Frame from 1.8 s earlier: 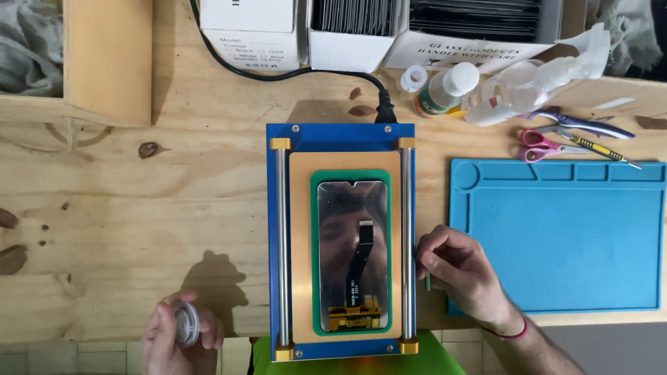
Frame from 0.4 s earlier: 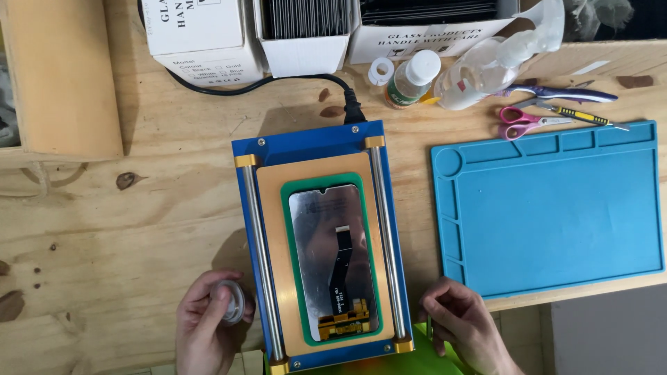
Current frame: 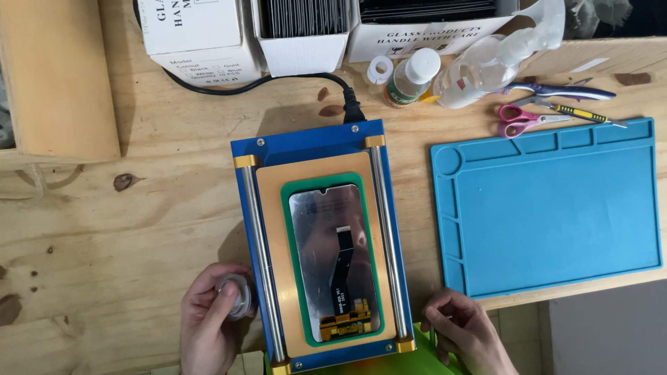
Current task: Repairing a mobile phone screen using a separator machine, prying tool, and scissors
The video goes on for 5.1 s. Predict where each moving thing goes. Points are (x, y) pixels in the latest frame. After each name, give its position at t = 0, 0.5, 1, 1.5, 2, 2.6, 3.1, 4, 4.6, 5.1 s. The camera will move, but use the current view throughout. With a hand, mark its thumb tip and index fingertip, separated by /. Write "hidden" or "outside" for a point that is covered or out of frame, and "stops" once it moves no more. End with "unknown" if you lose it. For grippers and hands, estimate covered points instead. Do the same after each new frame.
white spool of cutting wire: (236, 296) (239, 305) (238, 317) (234, 338) (225, 359) (227, 369) (200, 374) (199, 357) (218, 333) (233, 314)
small green wire handle stick: (432, 335) (446, 332) (459, 299) (447, 279) (430, 264) (419, 261) (419, 267) (420, 292) (424, 314) (427, 333)
left hand: (234, 285)/(245, 273) (237, 278)/(251, 285) (239, 288)/(255, 290) (232, 314)/(250, 314) (224, 331)/(239, 336) (225, 343)/(239, 345) (186, 354)/(206, 350) (188, 333)/(206, 340) (209, 306)/(225, 315) (226, 289)/(238, 296)
right hand: (428, 310)/(427, 319) (445, 304)/(443, 312) (460, 272)/(457, 285) (446, 255)/(443, 264) (429, 238)/(428, 247) (417, 238)/(417, 245) (414, 241)/(415, 250) (413, 266)/(416, 275) (419, 287)/(421, 295) (424, 307)/(424, 316)

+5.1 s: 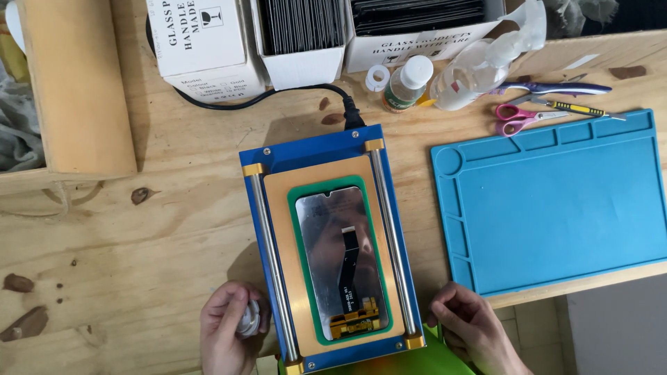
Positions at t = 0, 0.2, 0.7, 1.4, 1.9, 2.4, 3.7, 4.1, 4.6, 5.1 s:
white spool of cutting wire: (248, 317) (252, 315) (257, 315) (254, 328) (249, 349) (247, 364) (203, 373) (195, 351) (226, 326) (248, 309)
small green wire handle stick: (439, 331) (443, 338) (449, 340) (464, 294) (455, 269) (438, 258) (422, 275) (423, 285) (428, 302) (440, 325)
left hand: (241, 292)/(252, 299) (247, 288)/(260, 297) (257, 287)/(266, 297) (261, 301)/(273, 307) (250, 324)/(262, 329) (249, 337)/(261, 345) (189, 355)/(211, 349) (189, 343)/(191, 326) (219, 316)/(215, 298) (239, 293)/(249, 291)
right hand: (434, 305)/(435, 314) (436, 312)/(437, 321) (439, 311)/(440, 323) (456, 272)/(458, 280) (450, 247)/(450, 257) (431, 235)/(433, 245) (416, 251)/(415, 258) (416, 263)/(415, 268) (422, 277)/(422, 284) (430, 298)/(433, 309)

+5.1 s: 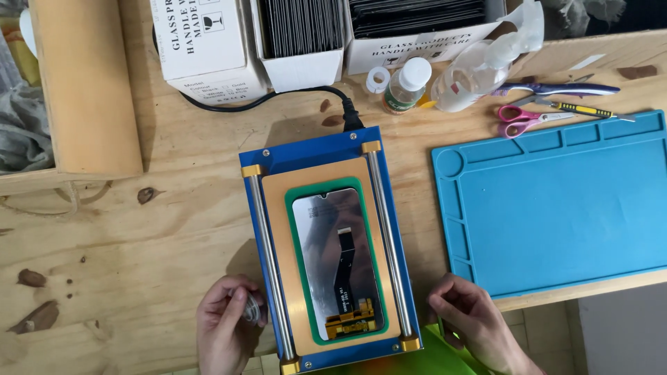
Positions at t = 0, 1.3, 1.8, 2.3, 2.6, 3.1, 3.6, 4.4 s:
white spool of cutting wire: (249, 306) (250, 316) (252, 324) (249, 341) (245, 352) (239, 370) outside (209, 343)
small green wire handle stick: (441, 326) (471, 351) (519, 340) (487, 280) (471, 269) (442, 259) (427, 264) (416, 272)
left hand: (241, 290)/(251, 289) (249, 289)/(254, 298) (258, 299)/(261, 305) (257, 314)/(259, 321) (252, 325)/(255, 333) (244, 343)/(247, 351) (232, 358)/(238, 371) (192, 339)/(189, 342)
right hand: (431, 299)/(434, 310) (457, 320)/(457, 331) (498, 309)/(488, 314) (481, 249)/(478, 262) (463, 238)/(462, 251) (429, 234)/(429, 242) (417, 242)/(416, 249) (408, 247)/(408, 254)

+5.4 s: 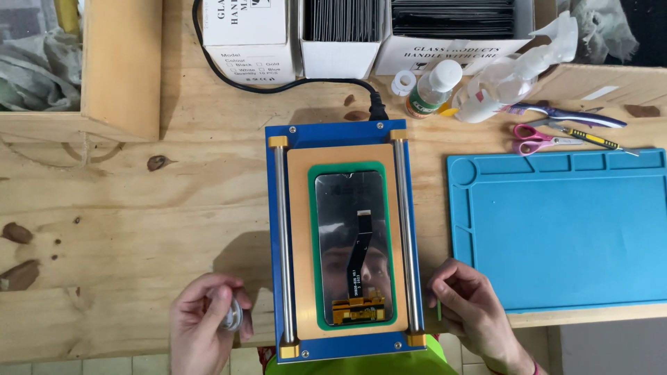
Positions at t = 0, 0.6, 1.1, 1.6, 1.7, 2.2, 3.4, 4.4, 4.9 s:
white spool of cutting wire: (230, 311) (250, 289) (254, 289) (253, 306) (252, 310) (237, 336) (229, 370) (214, 342) (225, 327)
small green wire handle stick: (439, 310) (447, 338) (480, 328) (486, 299) (485, 294) (464, 278) hidden (437, 306) (440, 326)
left hand: (228, 291)/(240, 284) (258, 268)/(265, 270) (264, 265)/(268, 272) (265, 282)/(269, 291) (265, 288)/(265, 292) (246, 315)/(247, 322) (235, 344)/(243, 354) (210, 314)/(224, 324) (221, 301)/(231, 311)
right hand: (438, 283)/(437, 292) (448, 313)/(444, 321) (483, 301)/(478, 309) (490, 274)/(482, 276) (489, 269)/(480, 273) (464, 256)/(460, 260) (431, 240)/(429, 248) (434, 279)/(430, 286) (439, 299)/(435, 306)

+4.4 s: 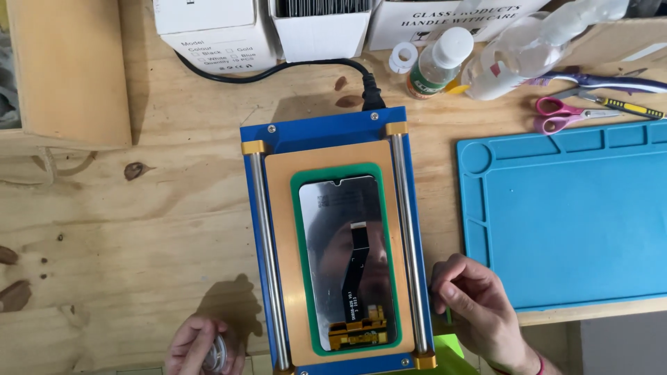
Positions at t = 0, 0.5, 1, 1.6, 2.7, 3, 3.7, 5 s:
white spool of cutting wire: (215, 354) (225, 339) (242, 318) (247, 315) (242, 347) (240, 361) outside outside
small green wire handle stick: (448, 315) (452, 332) (459, 352) (475, 349) (484, 294) (470, 285) (446, 277) hidden
left hand: (208, 325)/(223, 334) (218, 312)/(229, 321) (240, 291)/(245, 301) (245, 287)/(259, 294) (241, 321)/(252, 325) (240, 335)/(257, 340) (231, 354)/(239, 349) (217, 358)/(231, 365)
right hand: (445, 285)/(439, 292) (450, 302)/(446, 310) (457, 322)/(451, 330) (476, 315)/(472, 329) (478, 268)/(471, 266) (461, 256)/(458, 260) (444, 254)/(441, 258) (448, 255)/(446, 258)

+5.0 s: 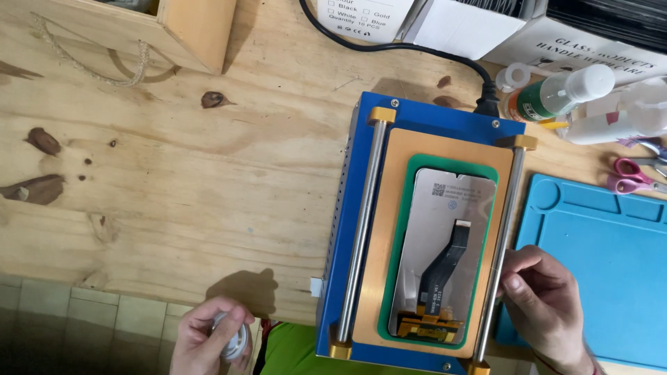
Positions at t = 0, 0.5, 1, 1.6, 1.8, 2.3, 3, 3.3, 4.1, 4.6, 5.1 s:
white spool of cutting wire: (232, 339) (236, 351) (221, 339) (238, 305) (253, 300) (262, 296) (284, 284) (284, 283) (289, 294) (277, 314) (262, 334)
small green wire handle stick: hidden hidden hidden (506, 315) (501, 325) (494, 343) (473, 369) outside (519, 344) (515, 316) (511, 298)
left hand: (240, 313)/(250, 323) (251, 322)/(255, 339) (214, 317)/(235, 318) (230, 290)/(229, 264) (242, 284)/(257, 279) (258, 273)/(267, 279) (279, 261)/(292, 265) (282, 260)/(289, 263) (302, 265)/(309, 277) (292, 283)/(300, 299) (275, 307)/(283, 320)
right hand: (511, 278)/(504, 280) (514, 271)/(507, 275) (513, 274)/(506, 278) (504, 288)/(499, 294) (500, 297)/(494, 304) (494, 318)/(490, 324) (476, 341)/(469, 347) (471, 350)/(466, 357) (530, 315)/(519, 321) (525, 291)/(516, 297) (522, 273)/(515, 281)

